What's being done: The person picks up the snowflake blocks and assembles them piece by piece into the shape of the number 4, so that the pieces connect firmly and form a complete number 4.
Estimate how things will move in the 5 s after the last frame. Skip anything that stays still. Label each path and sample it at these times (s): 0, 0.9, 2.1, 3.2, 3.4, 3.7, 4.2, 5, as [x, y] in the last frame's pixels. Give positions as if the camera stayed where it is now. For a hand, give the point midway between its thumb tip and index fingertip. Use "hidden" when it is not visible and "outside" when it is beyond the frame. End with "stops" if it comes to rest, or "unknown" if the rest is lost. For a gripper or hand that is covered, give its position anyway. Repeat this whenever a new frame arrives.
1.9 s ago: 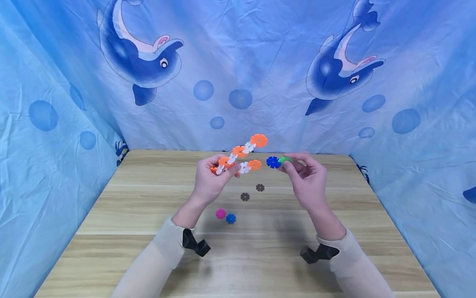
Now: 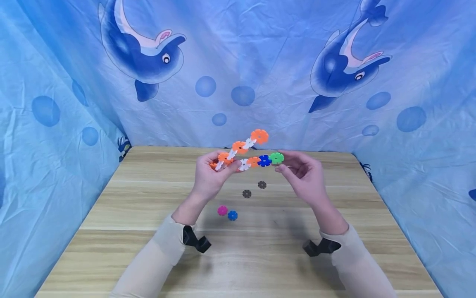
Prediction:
orange and white snowflake block assembly: [237, 155] [238, 156] [233, 155] [242, 170] [241, 170] [240, 171] [240, 172] [237, 169]
joined navy and green snowflake blocks: [271, 160] [272, 161] [266, 137] [256, 145] [256, 145] [257, 147] [258, 150] [255, 146]
brown snowflake block: [262, 185] [261, 184] [267, 164] [266, 158] [265, 160] [264, 163] stops
left hand: [234, 161] [235, 162] [237, 159] [250, 160] [249, 160] [249, 163] [249, 168] [247, 162]
right hand: [275, 161] [256, 185] [262, 164] [264, 161] [263, 163] [261, 167] [261, 172] [259, 165]

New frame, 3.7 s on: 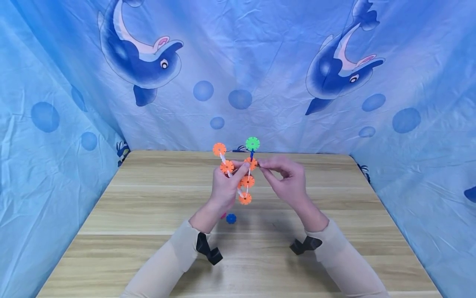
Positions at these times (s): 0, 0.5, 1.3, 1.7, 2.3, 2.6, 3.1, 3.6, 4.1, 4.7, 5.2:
brown snowflake block: [245, 196] [245, 196] [245, 196] [245, 196] [245, 196] [245, 196] [246, 196] [246, 196] [247, 197] [250, 194] [264, 171]
right hand: [257, 168] [256, 173] [255, 166] [247, 174] [241, 187] [240, 192] [240, 198] [241, 199] [239, 200] [245, 196] [261, 170]

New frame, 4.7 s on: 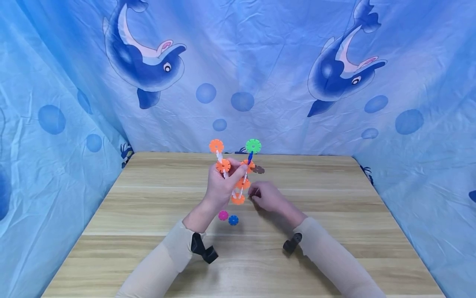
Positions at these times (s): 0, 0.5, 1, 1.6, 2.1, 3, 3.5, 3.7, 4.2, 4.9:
orange and white snowflake block assembly: [234, 173] [234, 171] [234, 170] [234, 171] [235, 172] [235, 172] [236, 171] [234, 169] [242, 153] [238, 152]
joined navy and green snowflake blocks: [252, 151] [251, 147] [251, 147] [251, 148] [253, 149] [255, 150] [263, 155] [267, 156] [282, 150] [276, 160]
brown snowflake block: [259, 170] [259, 166] [259, 166] [259, 167] [259, 168] [261, 168] [262, 172] [263, 173] [269, 164] [260, 169]
brown snowflake block: [252, 195] [266, 173] [271, 166] [271, 170] [269, 170] [267, 171] [268, 177] [268, 178] [272, 172] [260, 178]
left hand: [242, 167] [242, 164] [243, 162] [242, 164] [242, 165] [245, 167] [246, 167] [244, 166] [240, 164] [250, 161]
right hand: [247, 198] [263, 172] [270, 165] [271, 167] [268, 168] [266, 170] [267, 176] [267, 177] [272, 172] [261, 179]

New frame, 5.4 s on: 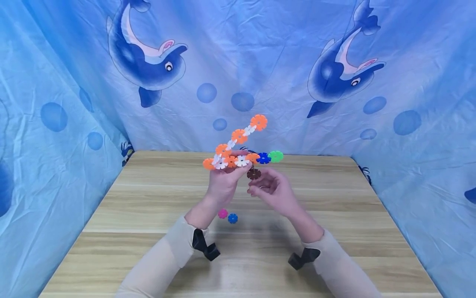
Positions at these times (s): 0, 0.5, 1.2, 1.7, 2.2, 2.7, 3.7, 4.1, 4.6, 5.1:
orange and white snowflake block assembly: [233, 151] [234, 152] [235, 152] [236, 155] [238, 159] [239, 160] [243, 163] [243, 164] [240, 163] [237, 158]
joined navy and green snowflake blocks: [270, 157] [270, 158] [270, 160] [271, 164] [272, 169] [272, 172] [274, 179] [275, 179] [273, 175] [271, 170]
brown snowflake block: [254, 166] [253, 167] [253, 168] [254, 172] [255, 175] [255, 178] [257, 183] [257, 184] [255, 180] [254, 176]
brown snowflake block: [254, 174] [253, 174] [252, 176] [254, 180] [252, 183] [252, 186] [254, 191] [254, 193] [253, 187] [252, 183]
light blue snowflake block: [233, 219] [233, 219] [233, 216] [251, 197] [271, 159] [263, 159] [259, 166] [259, 168] [255, 166] [255, 159]
left hand: [243, 159] [243, 159] [244, 161] [245, 166] [247, 170] [249, 172] [254, 175] [254, 176] [250, 173] [246, 171]
right hand: [246, 184] [231, 209] [224, 219] [243, 199] [270, 159] [265, 158] [258, 166] [258, 169] [260, 160] unknown

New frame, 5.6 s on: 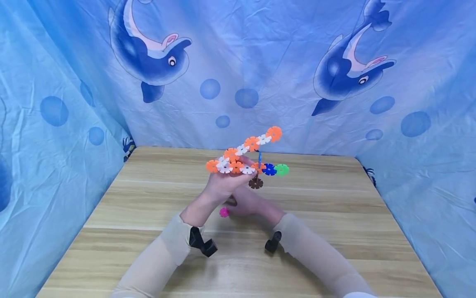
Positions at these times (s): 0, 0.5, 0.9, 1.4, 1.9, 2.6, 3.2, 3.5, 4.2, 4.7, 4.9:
orange and white snowflake block assembly: [240, 157] [242, 158] [242, 159] [241, 158] [243, 159] [249, 162] [251, 165] [251, 165] [252, 167] stops
joined navy and green snowflake blocks: [276, 170] [278, 171] [278, 171] [276, 170] [278, 171] [282, 175] [282, 178] stops
brown snowflake block: [257, 175] [259, 177] [259, 177] [257, 176] [259, 175] [264, 180] [265, 182] stops
brown snowflake block: [255, 183] [257, 184] [257, 184] [256, 184] [257, 183] [262, 187] [262, 189] stops
light blue snowflake block: [260, 159] [262, 160] [262, 161] [261, 161] [262, 160] [268, 165] [270, 168] [270, 169] stops
pink snowflake block: [224, 212] [225, 210] [225, 210] [246, 201] [256, 188] [282, 156] [280, 159] [279, 161] [279, 166] stops
left hand: [251, 171] [252, 171] [251, 172] [251, 171] [253, 172] [260, 175] [261, 177] stops
right hand: [218, 202] [220, 210] [220, 211] [238, 207] [269, 171] [278, 155] [276, 157] [273, 159] [271, 164] stops

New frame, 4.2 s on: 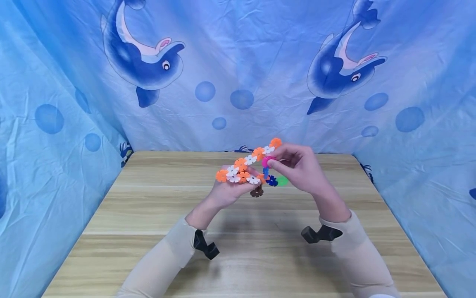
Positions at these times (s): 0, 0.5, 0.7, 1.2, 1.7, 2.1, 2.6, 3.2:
orange and white snowflake block assembly: [247, 167] [249, 168] [248, 168] [248, 167] [236, 153] [240, 159] [240, 168] [242, 193]
joined navy and green snowflake blocks: [277, 181] [278, 180] [277, 179] [277, 179] [271, 164] [274, 168] [272, 179] [269, 199]
brown snowflake block: [260, 186] [260, 185] [259, 184] [260, 183] [255, 173] [260, 177] [257, 187] [257, 209]
brown snowflake block: [257, 192] [257, 191] [257, 190] [258, 189] [256, 182] [260, 186] [257, 196] [257, 217]
light blue snowflake block: [266, 172] [267, 171] [267, 171] [268, 172] [255, 154] [258, 159] [257, 170] [256, 193]
pink snowflake block: [269, 163] [271, 162] [271, 162] [269, 164] [254, 144] [257, 150] [257, 161] [255, 185]
left hand: [256, 180] [257, 179] [257, 178] [258, 177] [244, 165] [225, 167] [226, 178] [230, 198]
right hand: [264, 163] [267, 163] [267, 162] [267, 164] [263, 167] [267, 172] [266, 183] [262, 203]

